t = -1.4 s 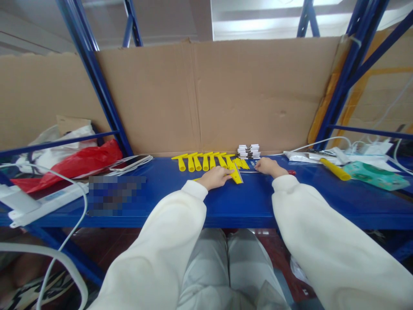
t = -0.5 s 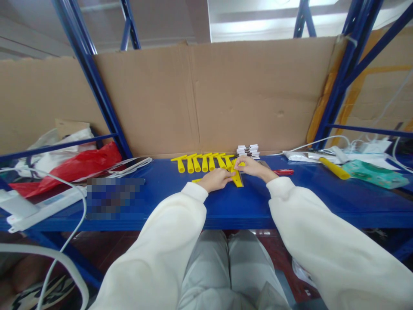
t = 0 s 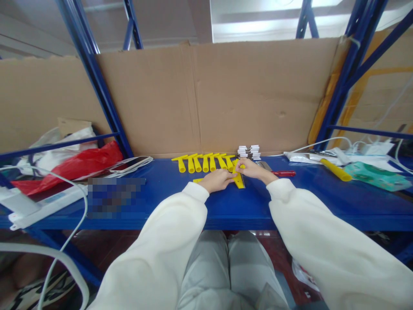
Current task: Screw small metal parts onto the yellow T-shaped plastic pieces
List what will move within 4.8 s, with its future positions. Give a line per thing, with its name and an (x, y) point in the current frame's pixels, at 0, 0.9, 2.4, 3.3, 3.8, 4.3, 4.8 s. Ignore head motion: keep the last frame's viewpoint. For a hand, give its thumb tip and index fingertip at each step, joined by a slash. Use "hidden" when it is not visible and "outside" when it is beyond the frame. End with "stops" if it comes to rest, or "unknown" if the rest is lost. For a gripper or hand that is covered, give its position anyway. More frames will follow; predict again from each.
yellow T-shaped plastic scraper: (235, 178) (235, 179) (231, 172) (214, 176) (214, 181) stops
left hand: (233, 180)/(236, 177) (233, 180)/(236, 177) (229, 175)/(232, 166) (226, 165)/(224, 164) (228, 171)/(227, 170) stops
right hand: (238, 170)/(236, 172) (238, 169)/(236, 171) (233, 174)/(232, 173) (263, 166)/(260, 167) (263, 165)/(260, 168) (263, 165)/(260, 166) (260, 167)/(259, 164)

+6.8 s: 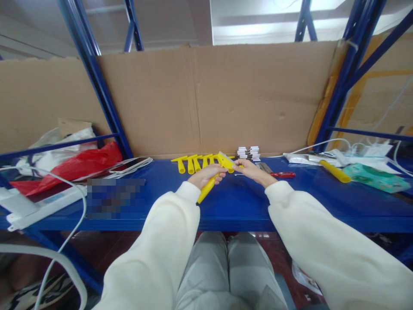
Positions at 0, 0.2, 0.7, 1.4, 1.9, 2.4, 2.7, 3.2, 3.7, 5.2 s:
red-handled screwdriver: (276, 175) (276, 175) (276, 175) (270, 174) (269, 176) (266, 177) (262, 177) stops
left hand: (227, 170)/(224, 169) (227, 170)/(224, 169) (228, 170)/(223, 167) (219, 170)/(216, 167) (219, 173)/(216, 169) stops
right hand: (229, 167)/(233, 168) (230, 167)/(234, 168) (228, 165)/(232, 166) (270, 174)/(271, 177) (267, 181)/(270, 180) (263, 181)/(266, 179) (259, 181)/(262, 179) (258, 181)/(261, 180) (258, 180)/(261, 181) (257, 180)/(264, 182)

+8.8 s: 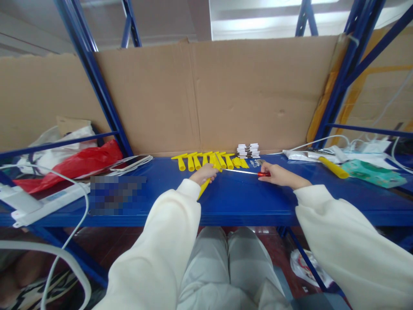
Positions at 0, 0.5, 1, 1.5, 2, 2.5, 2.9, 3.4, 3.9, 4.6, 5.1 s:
yellow T-shaped plastic scraper: (208, 180) (208, 180) (208, 180) (208, 180) (207, 175) (208, 174) (220, 167) (222, 166) (225, 167) stops
red-handled screwdriver: (259, 174) (259, 174) (259, 175) (259, 174) (261, 170) (260, 174) (259, 172) (270, 171) stops
left hand: (217, 172)/(218, 171) (217, 172)/(217, 170) (218, 172)/(218, 170) (217, 172)/(218, 170) (215, 164)/(217, 161) (220, 161)/(221, 153) (222, 168)/(227, 162) (223, 168)/(229, 162) (225, 169)/(231, 163) stops
right hand: (257, 177)/(261, 175) (257, 177)/(261, 175) (255, 178)/(259, 177) (256, 175)/(259, 179) (259, 172)/(259, 175) (260, 174)/(257, 176) (260, 168)/(258, 171) (257, 166)/(254, 169) (255, 167)/(254, 169) (249, 163)/(249, 165) (233, 167)/(234, 170)

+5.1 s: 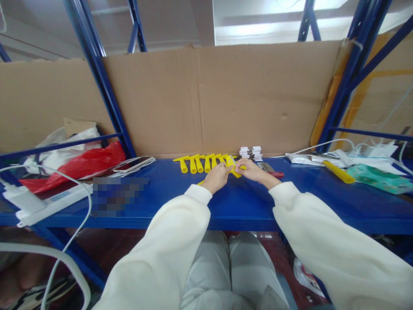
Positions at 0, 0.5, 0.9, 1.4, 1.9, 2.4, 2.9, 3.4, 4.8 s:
yellow T-shaped plastic scraper: (228, 171) (228, 171) (228, 170) (228, 169) (219, 177) (221, 181) stops
left hand: (227, 173)/(233, 169) (226, 173)/(233, 169) (226, 171)/(232, 166) (227, 177)/(236, 166) (227, 165)/(229, 153) (235, 173)/(234, 160) (233, 175)/(234, 164) stops
right hand: (235, 170)/(236, 173) (236, 171)/(236, 174) (235, 165)/(236, 163) (238, 167)/(239, 171) (260, 159)/(257, 161) (264, 168)/(261, 170) (263, 168)/(261, 170) (254, 163)/(253, 166) (235, 165)/(238, 165)

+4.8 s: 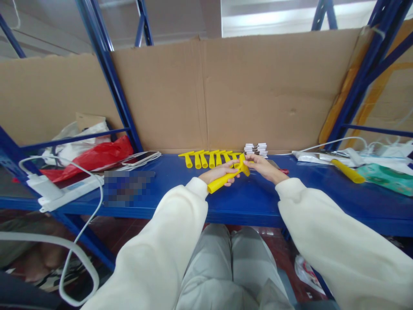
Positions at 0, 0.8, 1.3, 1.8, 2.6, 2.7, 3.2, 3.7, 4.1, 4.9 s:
yellow T-shaped plastic scraper: (226, 178) (225, 175) (220, 172) (220, 172) (219, 174) stops
red-handled screwdriver: (282, 171) (282, 171) (267, 171) (266, 171) (269, 165) (269, 165) (269, 165) (270, 164) (269, 165) (271, 167)
left hand: (240, 170)/(242, 160) (237, 167)/(238, 156) (229, 161)/(228, 152) (226, 163)/(226, 154) (226, 165)/(224, 156) (226, 164)/(225, 156) (227, 165)/(226, 157) (227, 165)/(226, 157) (229, 164)/(226, 157) (227, 167)/(226, 157)
right hand: (240, 161)/(242, 161) (242, 156)/(243, 158) (268, 172)/(270, 171) (266, 173)/(266, 173) (268, 168)/(269, 167) (267, 167)/(269, 167) (267, 168)/(269, 168) (268, 167)/(270, 167) (267, 167)/(269, 167) (266, 172)/(274, 168)

